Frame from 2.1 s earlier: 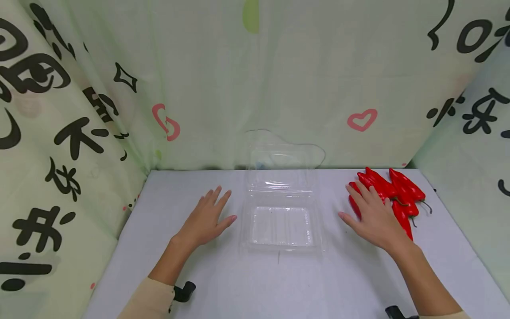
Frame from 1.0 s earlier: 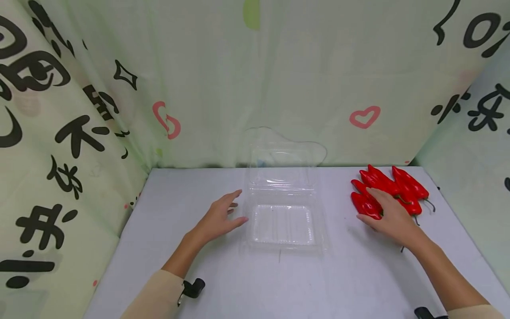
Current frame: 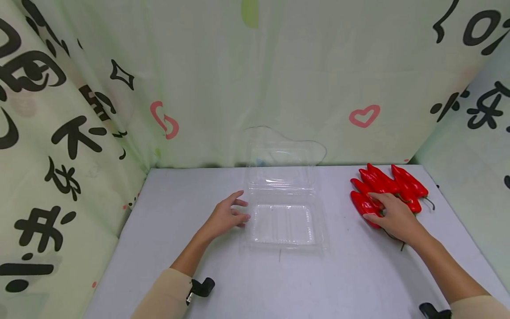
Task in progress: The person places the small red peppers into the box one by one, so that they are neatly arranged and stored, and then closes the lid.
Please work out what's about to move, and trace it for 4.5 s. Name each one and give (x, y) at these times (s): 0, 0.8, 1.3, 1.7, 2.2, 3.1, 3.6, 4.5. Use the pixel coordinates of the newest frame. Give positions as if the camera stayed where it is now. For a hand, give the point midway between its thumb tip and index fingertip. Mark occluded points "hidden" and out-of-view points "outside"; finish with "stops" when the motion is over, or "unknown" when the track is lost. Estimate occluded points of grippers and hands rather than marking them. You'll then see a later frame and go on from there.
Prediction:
small red pepper: (365, 209) (363, 210) (360, 209) (359, 208) (359, 210) (358, 210) (357, 210) (352, 201)
left hand: (257, 203) (256, 211) (257, 217) stops
right hand: (374, 207) (372, 209) (369, 210) (367, 211) (364, 212) (365, 212) (366, 214) (360, 203)

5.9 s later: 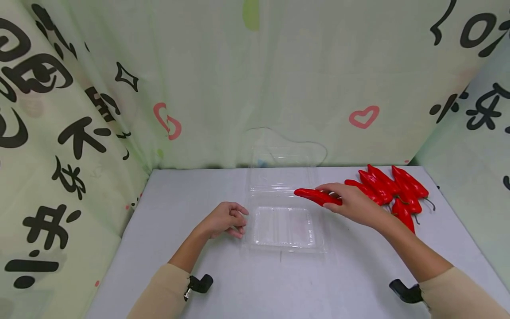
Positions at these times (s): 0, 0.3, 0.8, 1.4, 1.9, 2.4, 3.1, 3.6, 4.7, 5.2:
small red pepper: (318, 197) (309, 197) (295, 197) (283, 202) (280, 207) stops
right hand: (330, 199) (321, 198) (307, 198) (296, 201) (292, 206) (292, 209) (293, 207) (291, 209) (293, 206) (295, 206)

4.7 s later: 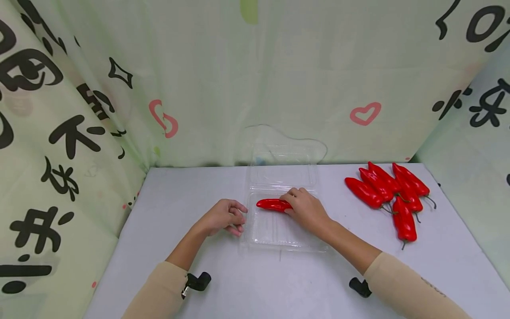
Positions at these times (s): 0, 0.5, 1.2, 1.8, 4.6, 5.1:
right hand: (292, 205) (295, 205) (316, 200) (355, 199) unknown

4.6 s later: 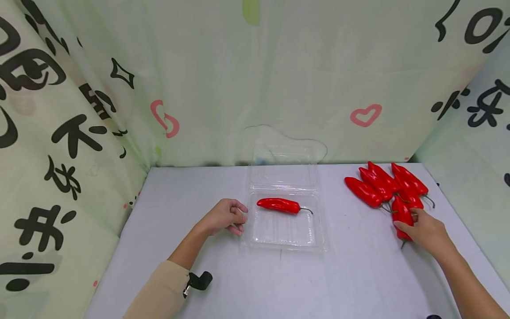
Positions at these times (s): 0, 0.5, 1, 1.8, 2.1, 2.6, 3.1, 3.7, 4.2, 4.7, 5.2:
small red pepper: hidden hidden (411, 214) (396, 204) (382, 201) (360, 201) (339, 199) (317, 197) (299, 196) (285, 199) (277, 205)

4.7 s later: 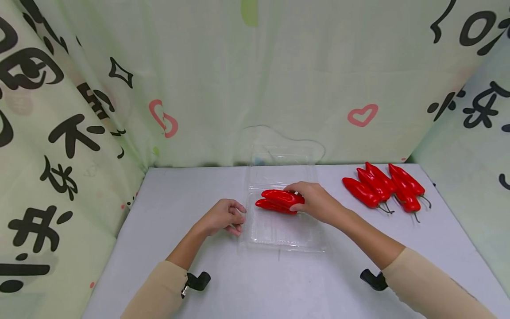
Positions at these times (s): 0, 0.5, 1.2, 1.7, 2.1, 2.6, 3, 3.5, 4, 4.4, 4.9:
small red pepper: (284, 199) (277, 205) (277, 213) stops
right hand: (297, 199) (290, 206) (290, 215) stops

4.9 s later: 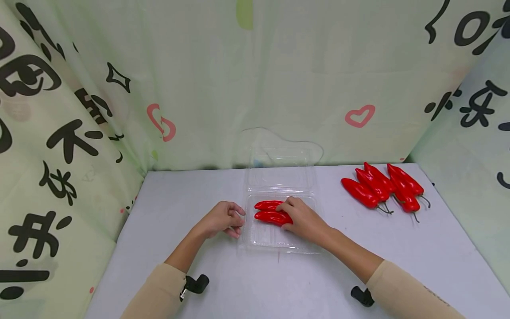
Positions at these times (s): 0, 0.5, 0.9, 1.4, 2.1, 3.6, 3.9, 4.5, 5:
right hand: (289, 219) (291, 216) (301, 210) (322, 204) (353, 193) (360, 197) stops

